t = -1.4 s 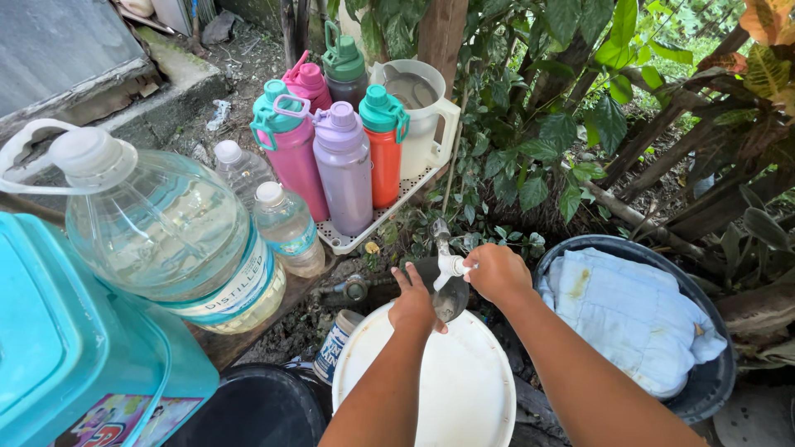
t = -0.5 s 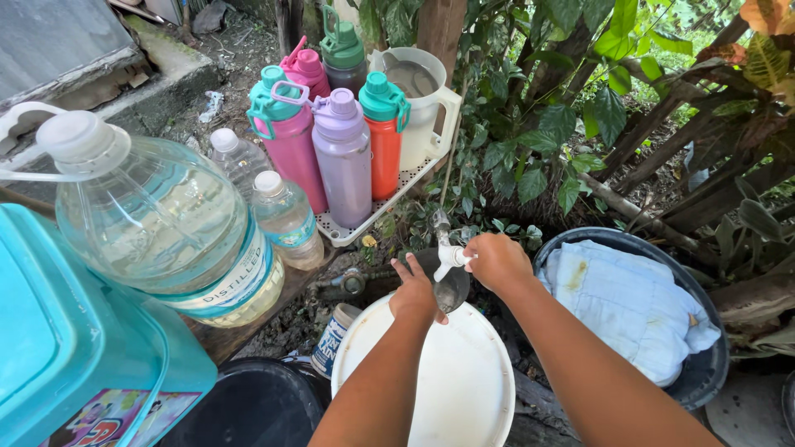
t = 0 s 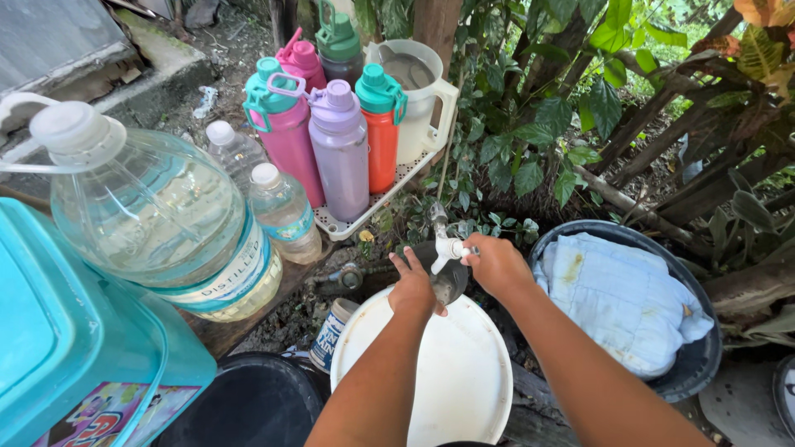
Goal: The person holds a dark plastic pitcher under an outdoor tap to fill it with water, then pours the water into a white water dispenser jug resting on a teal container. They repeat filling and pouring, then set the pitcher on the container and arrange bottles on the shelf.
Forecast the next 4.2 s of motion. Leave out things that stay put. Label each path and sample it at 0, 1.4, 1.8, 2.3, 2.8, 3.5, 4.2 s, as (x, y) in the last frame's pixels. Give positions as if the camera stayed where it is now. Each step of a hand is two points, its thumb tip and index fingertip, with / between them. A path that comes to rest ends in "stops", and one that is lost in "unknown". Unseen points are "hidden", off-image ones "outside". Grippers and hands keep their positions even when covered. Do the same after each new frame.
right hand: (468, 259)/(468, 248) (467, 243)/(486, 235) (464, 246)/(466, 253) (467, 250)/(473, 254) (463, 256)/(469, 242) (459, 265)/(468, 243) (462, 268)/(465, 249)

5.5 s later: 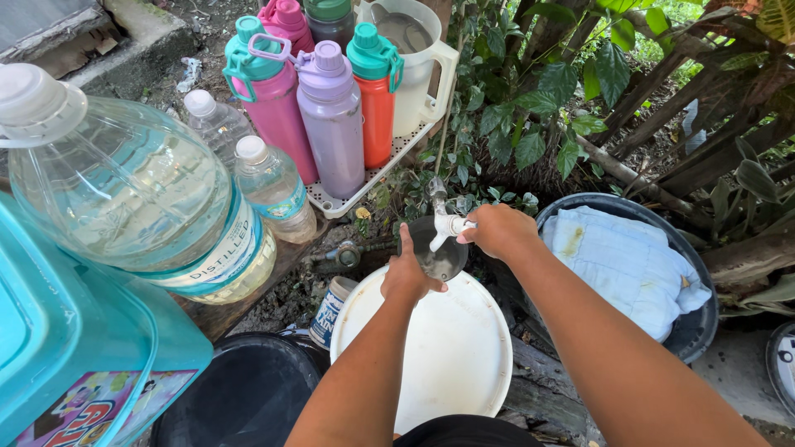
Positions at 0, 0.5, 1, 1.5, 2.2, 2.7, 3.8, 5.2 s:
dark translucent plastic pitcher: (436, 252) (444, 252) (443, 254) (441, 255) (444, 260) (444, 260) (411, 247) (450, 336)
left hand: (445, 294)/(398, 222) (445, 294)/(398, 223) (445, 294)/(398, 223) (446, 290)/(400, 221) (461, 248)/(469, 235) (458, 243)/(464, 241) (463, 231)/(469, 233) (407, 290)/(385, 284)
right hand: (460, 241)/(467, 224) (459, 241)/(471, 218) (459, 241)/(471, 218) (458, 240)/(471, 218) (472, 232)/(472, 217) (471, 232)/(474, 212) (422, 275)/(412, 268) (477, 329)/(479, 310)

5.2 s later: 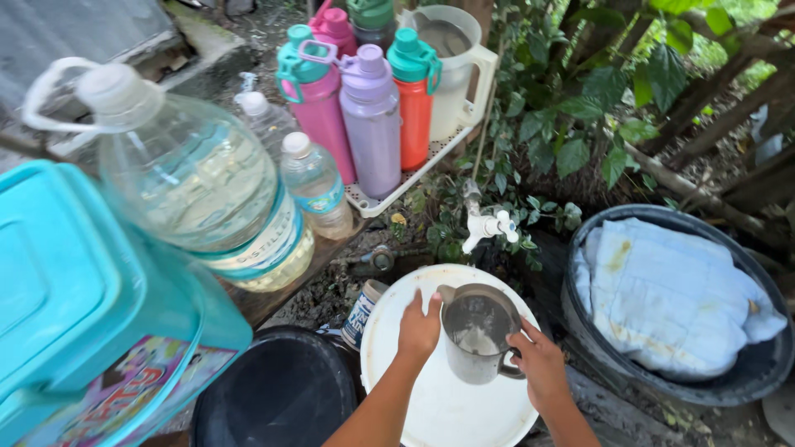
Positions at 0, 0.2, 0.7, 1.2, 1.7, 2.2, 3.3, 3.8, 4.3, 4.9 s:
dark translucent plastic pitcher: (478, 333) (469, 329) (407, 289) (307, 278) outside outside outside outside stops
left hand: (439, 291)/(418, 285) (428, 294)/(435, 295) (346, 239)/(354, 231) (241, 243)/(256, 220) outside outside unknown
right hand: (511, 336)/(514, 317) (505, 322)/(504, 303) (473, 263)/(465, 208) (416, 222)/(418, 191) (109, 148)/(148, 173) outside outside (311, 113)/(298, 134) (465, 70)/(467, 65) (343, 12)/(342, 7)

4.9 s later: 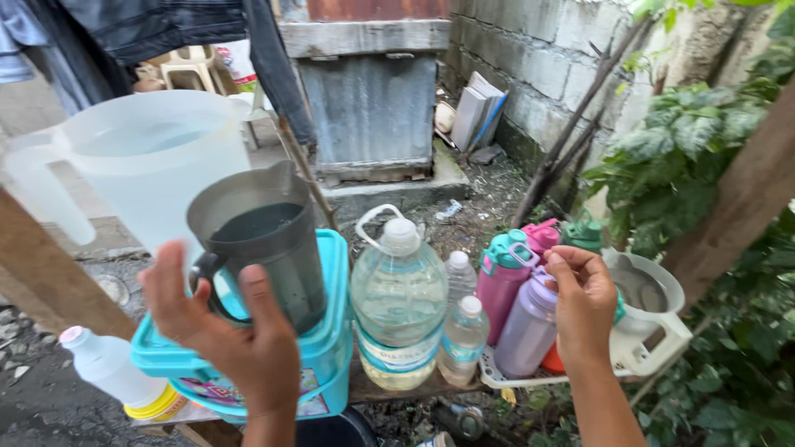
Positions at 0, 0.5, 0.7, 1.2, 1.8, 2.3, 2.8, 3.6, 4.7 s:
dark translucent plastic pitcher: (265, 251) (265, 251) (265, 251) (265, 251) (265, 251) (273, 248) (431, 259) (626, 310) (607, 303)
round smoky plastic pitcher lid: (640, 288) (640, 288) (630, 281) (635, 276) (645, 206) (541, 234) (709, 295) outside outside
left hand: (255, 269)/(174, 251) (466, 321)/(460, 288) (548, 334)/(557, 304) (617, 328)/(628, 300) (243, 251)/(165, 242) (211, 238)/(225, 291) (366, 205)/(381, 234) (661, 226)/(646, 262) (660, 222)/(636, 258)
right hand: (556, 257)/(557, 253) (626, 294)/(642, 288) (616, 306)/(639, 303) (635, 290)/(658, 288) (660, 230)/(679, 241) (576, 251)/(587, 260) (738, 322)/(754, 332) outside outside

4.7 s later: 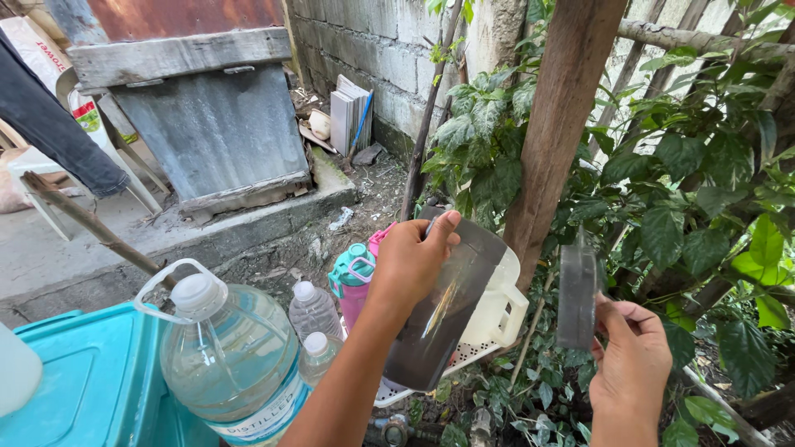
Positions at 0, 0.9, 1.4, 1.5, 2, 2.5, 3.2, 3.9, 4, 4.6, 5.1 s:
dark translucent plastic pitcher: (442, 298) outside outside outside outside outside outside stops
round smoky plastic pitcher lid: (576, 296) (570, 438) outside outside outside outside outside outside outside outside outside
left hand: (456, 214)/(451, 251) (376, 431)/outside outside outside outside outside outside outside outside outside outside
right hand: (605, 299)/(620, 307) (617, 441)/(591, 421) outside outside outside outside outside outside outside outside outside

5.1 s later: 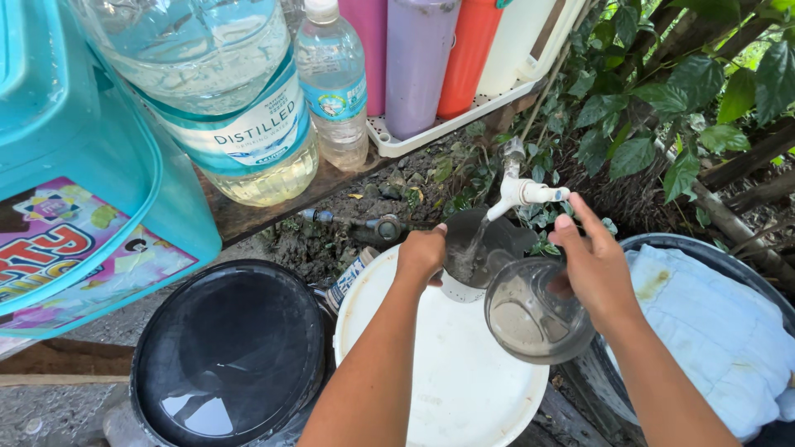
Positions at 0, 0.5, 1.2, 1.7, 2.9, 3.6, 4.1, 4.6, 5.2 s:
dark translucent plastic pitcher: (473, 252) (470, 256) (462, 254) (469, 255) (467, 258) (464, 261) (463, 268) (468, 271) (483, 254)
round smoky plastic pitcher lid: (539, 309) (544, 263) (536, 276) (588, 276) (577, 292) (584, 293) (582, 293) (579, 289) (600, 276)
white plastic tap handle: (559, 195) (548, 189) (553, 193) (546, 201) stops
left hand: (442, 225)/(443, 240) (445, 230)/(444, 246) (424, 245)/(437, 260) (424, 247)/(436, 260) (424, 247)/(437, 267) (424, 249)/(434, 275) (427, 268)/(427, 273) (435, 282)/(434, 279) (468, 278)/(474, 277)
right hand: (561, 218)/(578, 195) (546, 180)/(544, 210) (537, 203)/(537, 212) (541, 219)/(548, 179) (533, 225)/(543, 185) (533, 229)/(542, 190) (532, 229)/(542, 189) (531, 227)/(539, 187) (537, 222)/(549, 189)

